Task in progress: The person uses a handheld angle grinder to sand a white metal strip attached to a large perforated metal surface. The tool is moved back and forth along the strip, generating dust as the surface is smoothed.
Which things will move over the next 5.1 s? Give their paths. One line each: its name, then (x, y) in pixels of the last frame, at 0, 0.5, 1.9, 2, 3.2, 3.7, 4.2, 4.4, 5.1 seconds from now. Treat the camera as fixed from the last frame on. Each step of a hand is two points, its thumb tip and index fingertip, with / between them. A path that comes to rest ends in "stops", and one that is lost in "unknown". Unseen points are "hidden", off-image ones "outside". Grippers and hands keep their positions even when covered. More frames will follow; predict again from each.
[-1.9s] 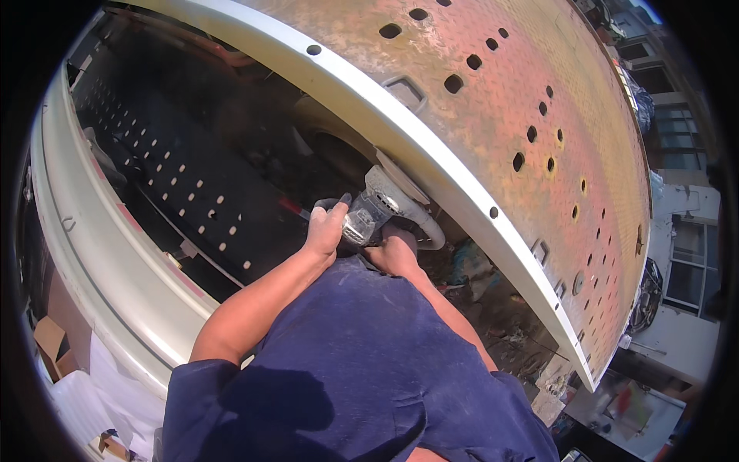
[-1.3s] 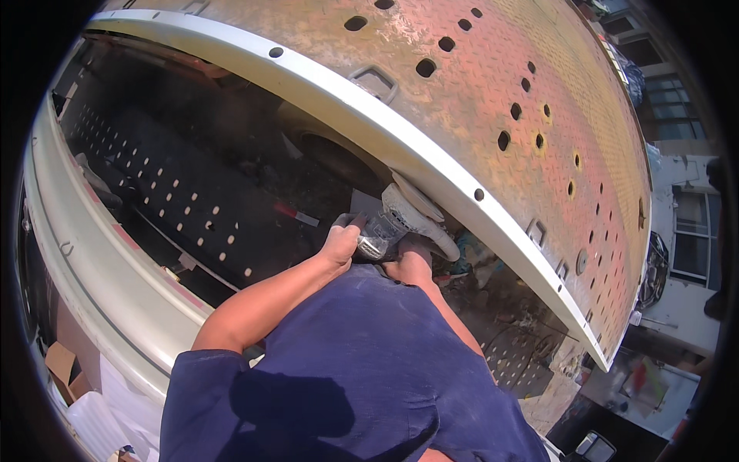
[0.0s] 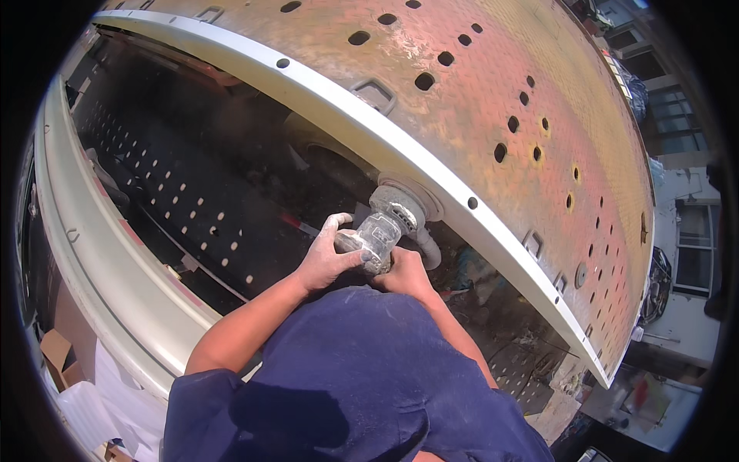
gray handheld power sander: (387, 225) (374, 213) (336, 191) (336, 190) (388, 233) (339, 198) (326, 190) (341, 198) (360, 212)
left hand: (366, 253)/(350, 217) (358, 245)/(339, 219) (309, 214)/(307, 203) (309, 214)/(307, 203) (372, 263)/(359, 241) (317, 226)/(307, 210) (303, 216)/(299, 202) (319, 228)/(312, 213) (339, 240)/(328, 223)
right hand: (371, 277)/(378, 259) (364, 269)/(369, 248) (325, 246)/(334, 237) (326, 246)/(334, 238) (377, 282)/(382, 271) (329, 250)/(335, 244) (321, 239)/(327, 228) (334, 247)/(339, 237) (352, 264)/(357, 257)

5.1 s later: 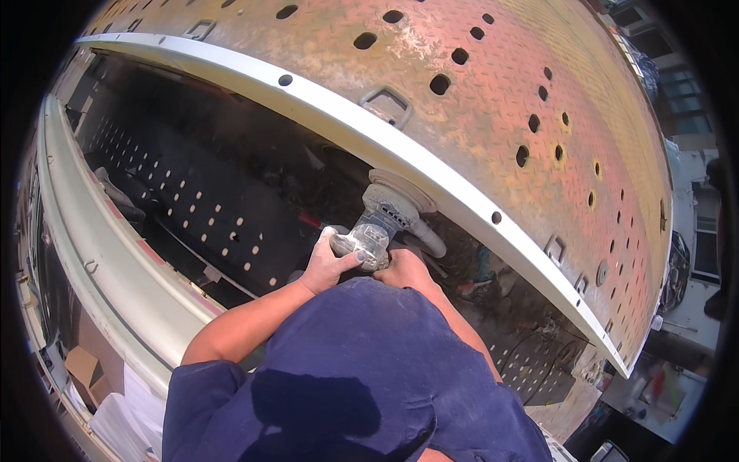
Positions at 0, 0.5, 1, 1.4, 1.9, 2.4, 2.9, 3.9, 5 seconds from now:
gray handheld power sander: (380, 223) (327, 185) (362, 211) (399, 235) (395, 229) (353, 201) (385, 224) (381, 216) (345, 195)
left hand: (361, 255)/(348, 236) (305, 221)/(298, 205) (344, 244)/(331, 224) (383, 268)/(369, 247) (375, 263)/(361, 238) (334, 239)/(315, 210) (369, 263)/(344, 227) (365, 258)/(338, 223) (328, 234)/(305, 205)
right hand: (375, 275)/(380, 267) (326, 240)/(332, 231) (361, 263)/(363, 255) (394, 286)/(396, 275) (386, 280)/(392, 270) (347, 256)/(354, 242) (374, 278)/(380, 260) (366, 274)/(370, 251) (343, 257)/(351, 238)

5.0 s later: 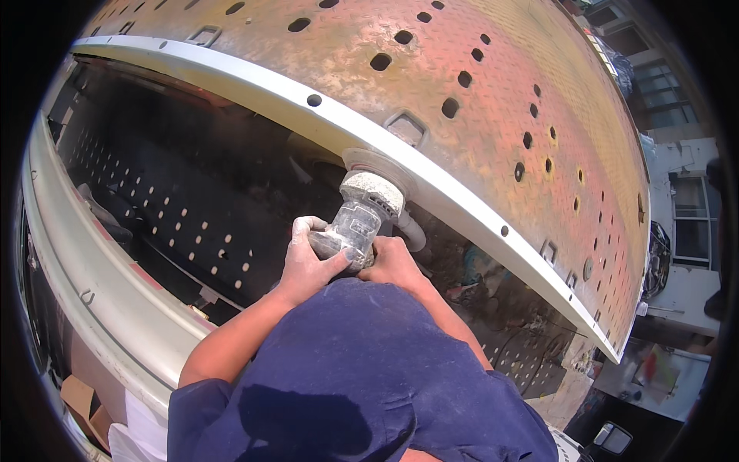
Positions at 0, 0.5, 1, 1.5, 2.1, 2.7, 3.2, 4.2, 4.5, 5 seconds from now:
gray handheld power sander: (361, 213) (351, 212) (367, 219) (388, 231) (361, 215) (357, 213) (381, 227) (355, 215) (379, 228) (416, 250)
left hand: (351, 252)/(322, 224) (339, 251)/(315, 223) (359, 259)/(330, 231) (375, 268)/(348, 237) (347, 255)/(321, 224) (345, 253)/(315, 221) (372, 268)/(340, 233) (347, 252)/(317, 223) (370, 268)/(341, 235) (413, 286)/(384, 257)
right hand: (361, 273)/(365, 254) (349, 271)/(352, 251) (363, 278)/(369, 259) (378, 285)/(382, 268) (356, 274)/(361, 255) (349, 272)/(352, 256) (372, 282)/(372, 261) (352, 272)/(354, 253) (373, 284)/(375, 267) (407, 299)/(407, 282)

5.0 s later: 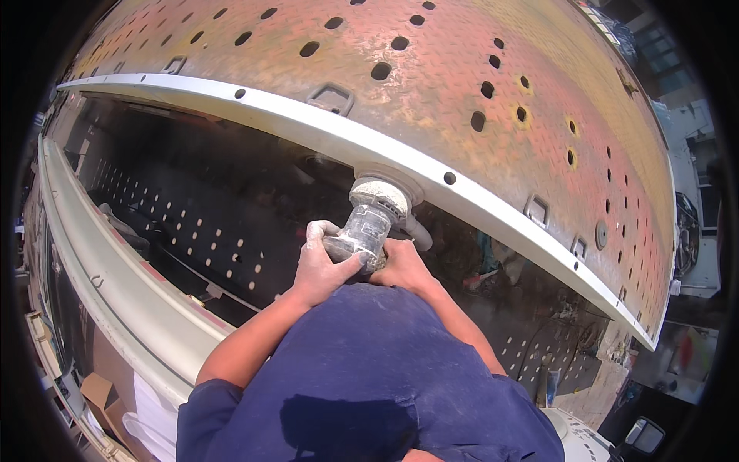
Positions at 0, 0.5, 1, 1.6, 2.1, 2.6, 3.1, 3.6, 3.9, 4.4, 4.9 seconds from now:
gray handheld power sander: (372, 221) (376, 224) (371, 216) (370, 221) (401, 233) (391, 234) (350, 211) (332, 205) (364, 221) (426, 247) (407, 236)
left hand: (363, 256)/(335, 229) (372, 260)/(338, 232) (362, 255)/(330, 226) (364, 258)/(335, 232) (390, 274)/(362, 241) (383, 270)/(356, 237) (340, 245)/(314, 221) (320, 232)/(302, 215) (354, 246)/(339, 223) (416, 274)/(399, 238) (397, 261)/(377, 228)
right hand: (371, 275)/(374, 258) (376, 276)/(376, 258) (365, 273)/(366, 252) (370, 276)/(369, 257) (389, 285)/(390, 265) (385, 280)/(385, 264) (352, 265)/(356, 250) (341, 259)/(348, 246) (371, 273)/(379, 261) (414, 296)/(425, 282) (397, 286)/(408, 273)

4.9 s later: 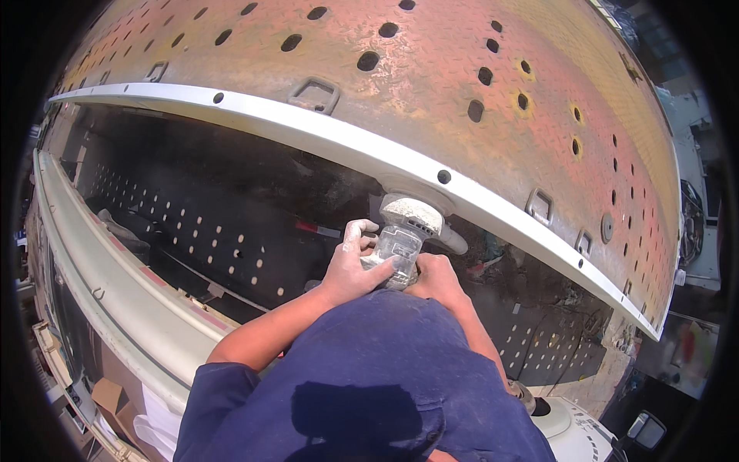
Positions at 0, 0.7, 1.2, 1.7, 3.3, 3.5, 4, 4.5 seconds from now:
gray handheld power sander: (404, 234) (296, 184) (274, 176) (252, 163) (263, 177) (266, 176) (271, 181) (283, 184)
left hand: (393, 263)/(372, 227) (269, 197)/(261, 187) (251, 183)/(251, 182) (217, 165)/(224, 172) (218, 177)/(238, 175) (221, 177)/(240, 176) (228, 179)/(247, 178) (239, 182)/(256, 181)
right hand: (394, 286)/(406, 272) (300, 240)/(311, 226) (279, 231)/(291, 215) (256, 219)/(270, 198) (270, 232)/(276, 217) (268, 234)/(276, 217) (273, 235)/(280, 220) (284, 241)/(291, 223)

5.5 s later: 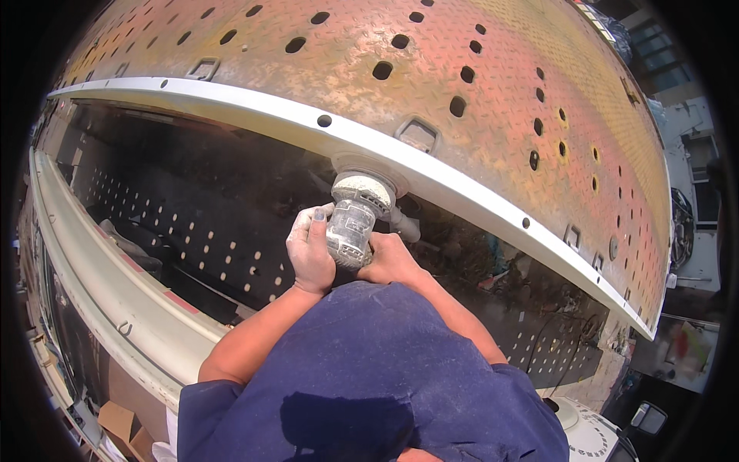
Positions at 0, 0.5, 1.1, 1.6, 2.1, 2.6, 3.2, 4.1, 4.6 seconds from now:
gray handheld power sander: (356, 214) (369, 216) (398, 228) (387, 225) (364, 216) (332, 205) (319, 201) (388, 229) (322, 204)
left hand: (320, 213)/(333, 209) (333, 218)/(345, 214) (370, 232)/(376, 223) (358, 227)/(364, 220) (333, 218)/(343, 213) (292, 203)/(306, 200) (280, 201)/(294, 196) (359, 227)/(364, 218) (284, 200)/(295, 198)
right hand: (359, 268)/(359, 251) (368, 273)/(365, 255) (389, 280)/(390, 264) (383, 276)/(384, 260) (364, 271)/(365, 253) (338, 259)/(345, 245) (332, 253)/(336, 241) (386, 277)/(392, 264) (332, 256)/(337, 243)

